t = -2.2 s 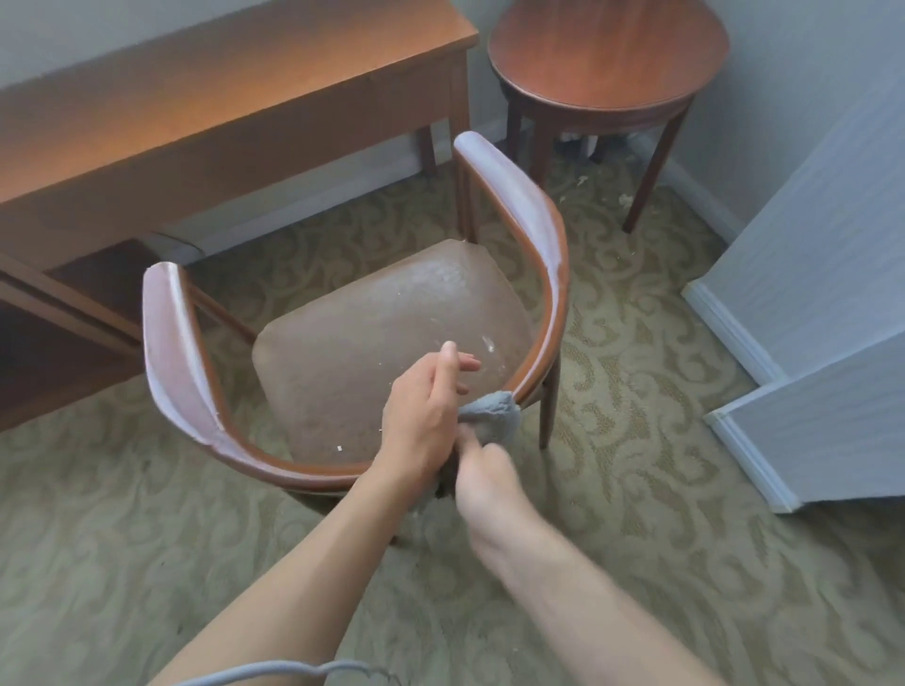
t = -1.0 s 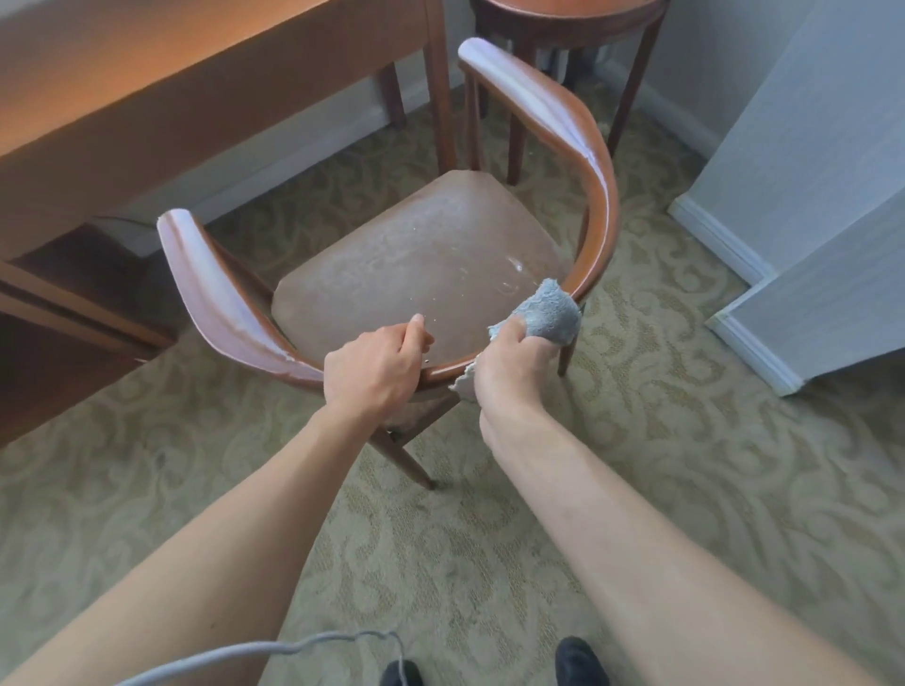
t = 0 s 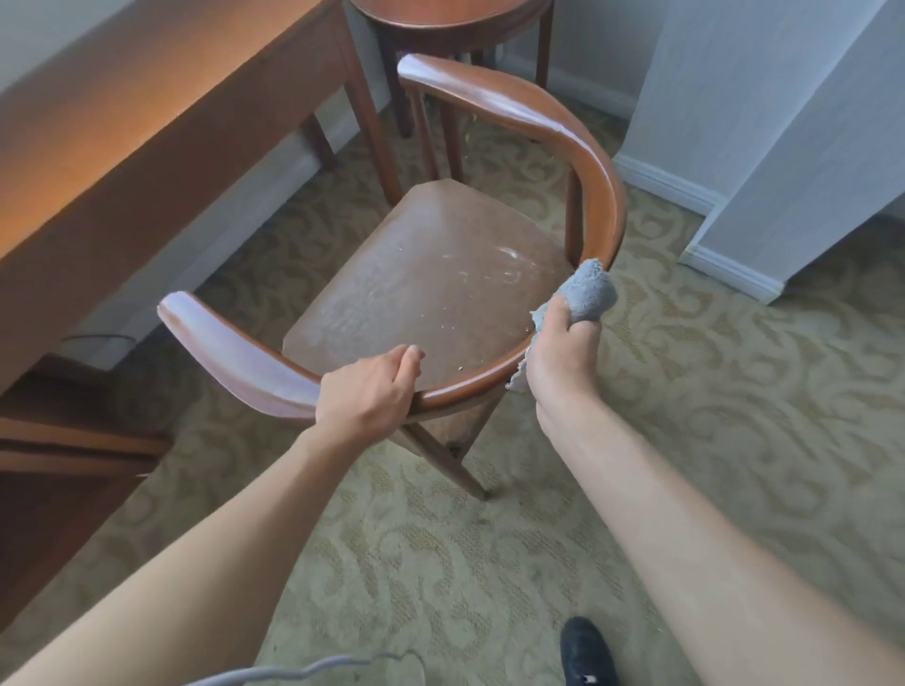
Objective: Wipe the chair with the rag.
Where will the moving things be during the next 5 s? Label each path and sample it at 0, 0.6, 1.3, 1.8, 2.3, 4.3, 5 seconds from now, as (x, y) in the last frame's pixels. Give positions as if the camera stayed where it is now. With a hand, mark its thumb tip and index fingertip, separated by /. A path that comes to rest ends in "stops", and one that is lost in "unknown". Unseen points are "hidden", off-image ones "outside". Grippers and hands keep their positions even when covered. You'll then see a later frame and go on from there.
gray cloth rag: (577, 300) (412, 398) (344, 412) (310, 409) (240, 374) (314, 234) (501, 255)
left hand: (412, 354)/(418, 365) (361, 348)/(370, 352) (332, 357)/(349, 350) (296, 349)/(320, 337) (253, 297)/(273, 306) (332, 206)/(331, 207) (473, 196)/(494, 193)
right hand: (564, 299)/(570, 303) (397, 397)/(446, 406) (327, 399)/(308, 415) (304, 390)/(298, 374) (239, 351)/(241, 340) (332, 220)/(335, 232) (486, 259)/(521, 254)

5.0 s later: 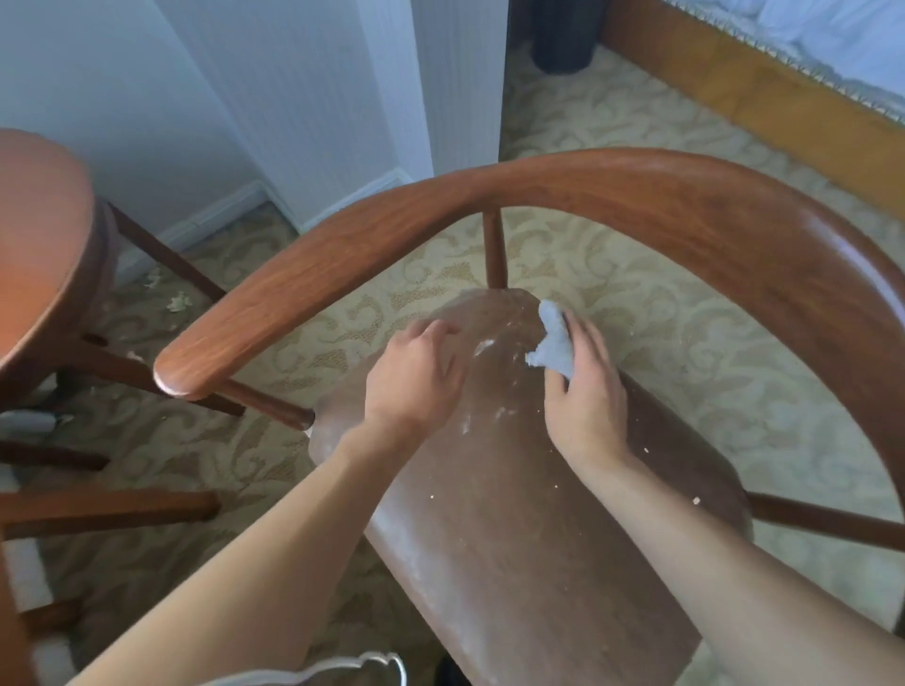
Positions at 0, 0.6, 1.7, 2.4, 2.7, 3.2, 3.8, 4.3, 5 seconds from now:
gray cloth rag: (553, 344) (544, 355) (533, 323) (491, 355) (509, 347) (341, 427) (461, 333) (527, 353) (459, 408)
left hand: (454, 351)/(454, 324) (422, 381)/(404, 340) (407, 354)/(401, 339) (458, 243)/(460, 229) (434, 235)/(436, 165) (437, 234)/(440, 167) (434, 228)/(439, 159) (433, 230)/(438, 161) (435, 233)/(438, 167)
right hand: (552, 364)/(563, 318) (505, 370)/(531, 322) (499, 318)/(525, 283) (454, 382)/(471, 337) (471, 372)/(494, 321) (300, 472)/(316, 413) (416, 348)/(432, 310) (505, 370)/(518, 322) (439, 439)/(449, 379)

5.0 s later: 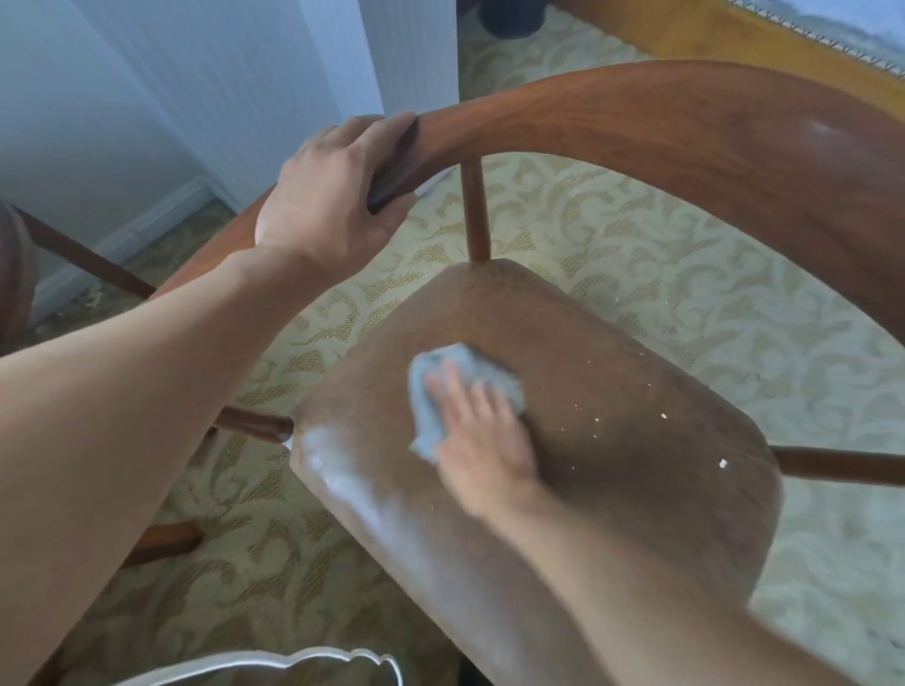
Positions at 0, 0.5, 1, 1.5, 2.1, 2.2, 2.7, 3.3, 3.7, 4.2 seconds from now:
gray cloth rag: (455, 396) (470, 402) (636, 368) (478, 433) (621, 408) (548, 432) (518, 375) (632, 379) (684, 408) (672, 475)
left hand: (408, 191)/(403, 110) (407, 194)/(407, 112) (408, 195)/(412, 118) (408, 194)/(412, 118) (410, 191)/(418, 118) (413, 195)/(418, 120) (527, 354)/(550, 420) (636, 408)/(633, 437) (650, 457)/(670, 425) (754, 533)/(776, 497)
right hand: (437, 433)/(441, 365) (428, 448)/(446, 387) (609, 401)/(632, 344) (442, 497)/(448, 426) (592, 459)/(615, 399) (517, 490)/(529, 427) (503, 404)/(510, 365) (798, 440)/(804, 384) outside outside

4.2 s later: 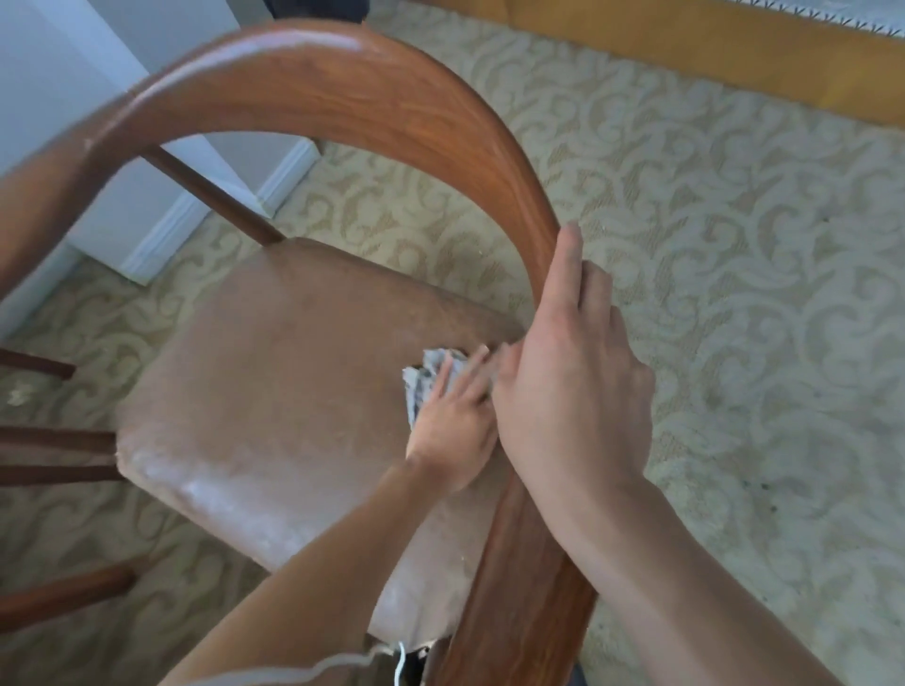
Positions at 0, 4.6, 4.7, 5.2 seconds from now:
gray cloth rag: (436, 382) hidden hidden (390, 618)
right hand: (523, 333)/(587, 213) (534, 386)/(589, 295) (542, 393)/(592, 295) (541, 397)/(590, 296)

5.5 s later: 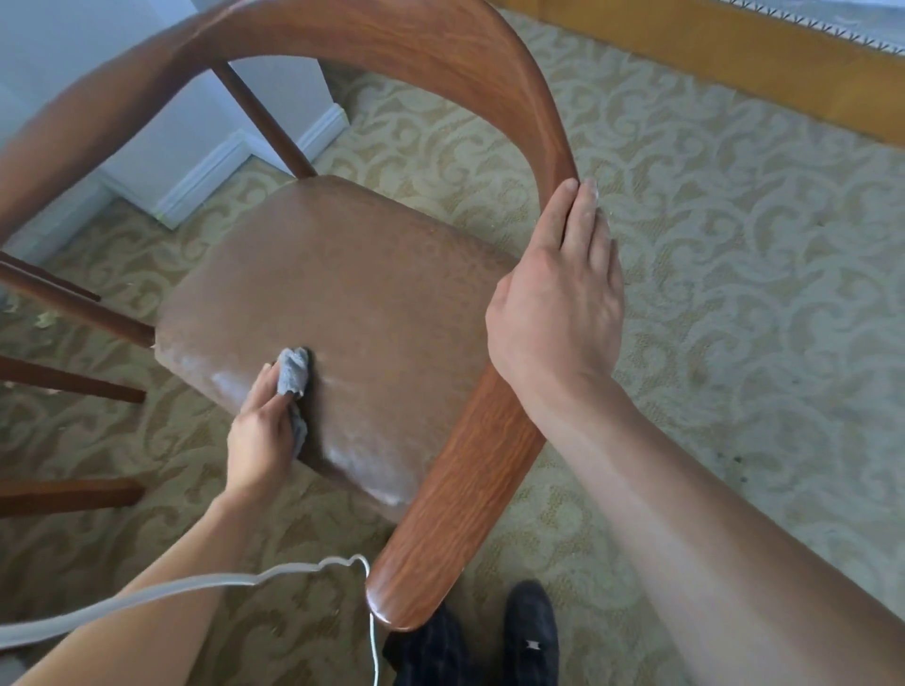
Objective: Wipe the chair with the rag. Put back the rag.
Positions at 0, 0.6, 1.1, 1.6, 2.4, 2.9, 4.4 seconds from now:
gray cloth rag: (293, 389) (270, 311) hidden hidden hidden hidden hidden
left hand: (283, 421)/(301, 392) (234, 246)/(299, 268) unknown
right hand: (535, 273)/(584, 189) (453, 203)/(483, 178) unknown

